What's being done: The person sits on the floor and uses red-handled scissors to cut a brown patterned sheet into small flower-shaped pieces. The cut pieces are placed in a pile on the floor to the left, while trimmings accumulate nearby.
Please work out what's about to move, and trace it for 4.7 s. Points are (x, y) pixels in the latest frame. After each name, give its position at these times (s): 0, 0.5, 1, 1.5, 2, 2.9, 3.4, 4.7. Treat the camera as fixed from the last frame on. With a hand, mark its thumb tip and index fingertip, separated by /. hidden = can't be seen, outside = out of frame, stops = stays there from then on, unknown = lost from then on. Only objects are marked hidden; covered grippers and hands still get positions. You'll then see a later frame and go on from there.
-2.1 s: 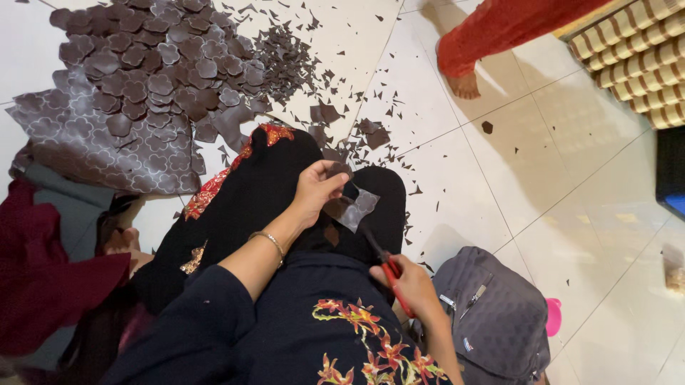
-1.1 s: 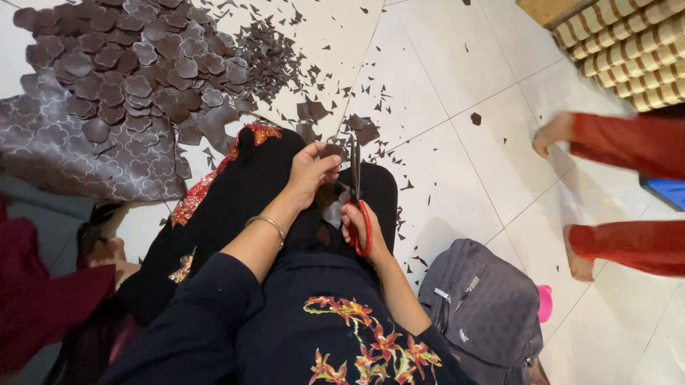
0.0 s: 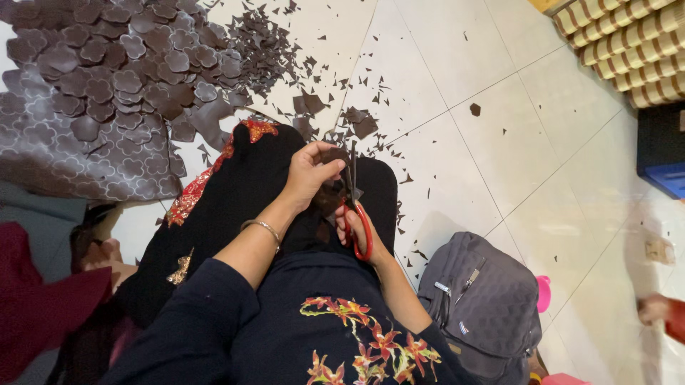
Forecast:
red-handled scissors: (354, 206) (353, 204) (352, 204) (351, 203) (352, 200) (369, 195) (375, 196) (455, 214)
brown patterned sheet piece: (333, 203) (333, 203) (333, 203) (333, 203) (333, 203) (346, 190) (349, 182) (357, 198)
left hand: (352, 153)/(348, 141) (353, 152)/(349, 138) (350, 152)/(350, 134) (350, 152)/(349, 133) (351, 149)/(349, 131) (339, 184)/(339, 136) (338, 187)/(336, 180) (338, 208)/(349, 186)
right hand: (343, 200)/(332, 203) (345, 196)/(332, 201) (348, 194)/(335, 206) (346, 193)/(337, 208) (351, 186)/(339, 206) (381, 180)/(350, 198) (378, 182)/(353, 196) (422, 216)/(418, 208)

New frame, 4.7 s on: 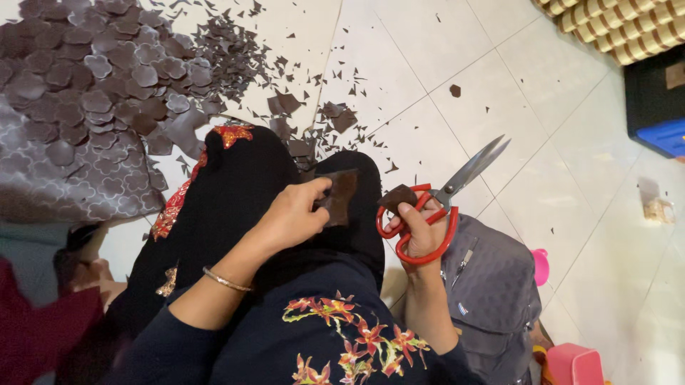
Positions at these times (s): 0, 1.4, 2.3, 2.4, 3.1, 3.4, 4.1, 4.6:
red-handled scissors: (437, 201) (419, 202) (417, 212) (410, 220) (393, 244) (395, 241) (378, 249) (381, 240)
brown patterned sheet piece: (339, 197) (363, 220) (349, 192) (344, 192) (344, 185) (340, 181) (337, 170) (344, 177)
left hand: (323, 209)/(332, 186) (339, 229)/(359, 201) (349, 204)/(356, 191) (343, 198)/(353, 182) (341, 196)/(339, 174) (335, 190)/(334, 169) (345, 182)/(335, 162) (356, 196)/(346, 174)
right hand: (405, 207)/(400, 200) (391, 215)/(389, 208) (402, 235)/(392, 213) (405, 245)/(391, 214) (410, 273)/(382, 252) (412, 270)/(388, 256) (382, 271)/(356, 238) (395, 264)/(357, 227)

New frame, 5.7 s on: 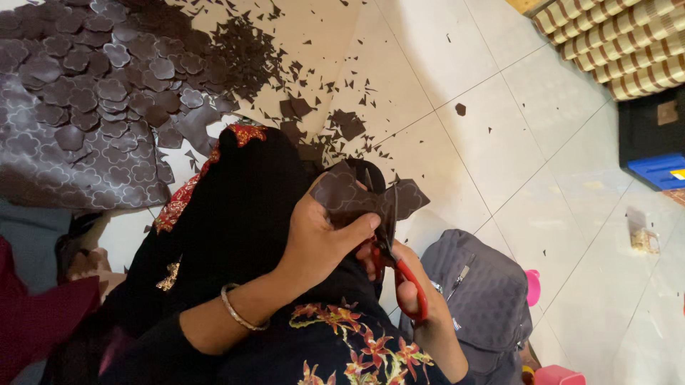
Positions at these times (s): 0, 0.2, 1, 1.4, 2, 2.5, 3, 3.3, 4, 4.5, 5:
red-handled scissors: (390, 255) (391, 255) (392, 254) (391, 254) (381, 247) (368, 246) (366, 248) (385, 243) (428, 223) (390, 243) (383, 248)
brown patterned sheet piece: (359, 196) (359, 196) (359, 193) (357, 191) (352, 184) (343, 198) (342, 201) (347, 195) (375, 193) (365, 178) (377, 196)
left hand: (376, 218)/(364, 193) (373, 220)/(362, 195) (373, 217)/(361, 181) (373, 217)/(362, 178) (367, 205)/(357, 183) (357, 209)/(350, 193) (354, 209)/(346, 193) (339, 185)/(348, 180) (369, 204)/(369, 199) (357, 194)/(355, 178) (373, 210)/(369, 192)
right hand: (417, 289)/(360, 249) (420, 293)/(365, 245) (420, 286)/(367, 255) (420, 285)/(373, 263) (405, 268)/(371, 264) (379, 233)/(359, 263) (375, 236)/(360, 267) (379, 241)/(369, 248) (421, 244)/(402, 218) (398, 278)/(371, 232) (398, 279)/(358, 236)

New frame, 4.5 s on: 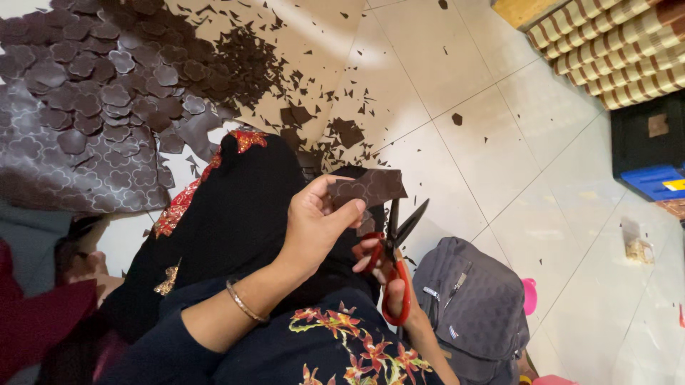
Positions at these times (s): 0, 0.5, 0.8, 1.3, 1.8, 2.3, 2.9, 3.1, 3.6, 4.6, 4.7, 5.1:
brown patterned sheet piece: (367, 188) (379, 207) (379, 209) (379, 209) (378, 208) (374, 209) (363, 206) (362, 205) (356, 204) (373, 216) stops
left hand: (359, 204)/(357, 188) (374, 220)/(371, 203) (375, 221)/(370, 202) (375, 220)/(369, 202) (374, 221)/(369, 202) (373, 221)/(370, 203) (366, 213)/(364, 201) (365, 212)/(364, 201) (360, 214)/(362, 199) (378, 226)/(376, 208) stops
right hand: (397, 286)/(371, 240) (398, 288)/(359, 244) (407, 287)/(358, 245) (410, 289)/(360, 250) (408, 287)/(363, 265) (416, 290)/(377, 275) (418, 286)/(386, 282) (415, 284)/(386, 283) (410, 283)/(386, 289) (419, 288)/(365, 259) (422, 289)/(367, 263) (428, 291)/(374, 272)

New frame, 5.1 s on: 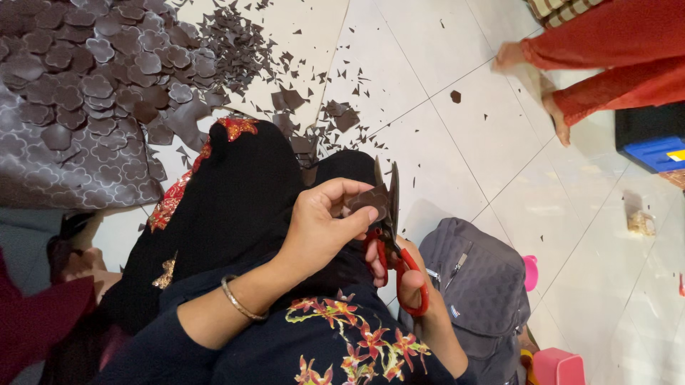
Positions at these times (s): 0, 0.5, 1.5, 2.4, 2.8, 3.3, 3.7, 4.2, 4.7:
brown patterned sheet piece: (369, 202) (364, 202) (371, 202) (367, 199) (365, 200) (364, 201) (356, 196) (372, 195) (368, 197)
right hand: (426, 276)/(373, 258) (428, 278)/(386, 265) (418, 282)/(364, 246) (422, 278)/(366, 250) (418, 280)/(366, 258) (423, 281)/(381, 268) (419, 271)/(374, 255) (416, 272)/(369, 251) (416, 276)/(368, 254)

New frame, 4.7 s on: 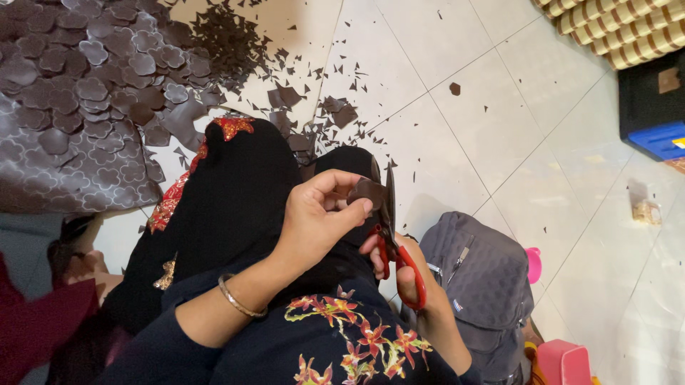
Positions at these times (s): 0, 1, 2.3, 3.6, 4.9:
red-handled scissors: (391, 237) (397, 239) (405, 228) (398, 230) (419, 229)
small brown angular piece: hidden hidden (313, 201) (329, 183) (371, 217)
left hand: (367, 203)/(367, 186) (361, 207)/(367, 188) (281, 127)/(289, 126) (339, 181)/(341, 182) (378, 229)/(378, 227)
right hand: (415, 274)/(368, 252) (421, 275)/(376, 248) (417, 252)/(390, 247) (397, 235)/(383, 242) (393, 239)/(378, 236)

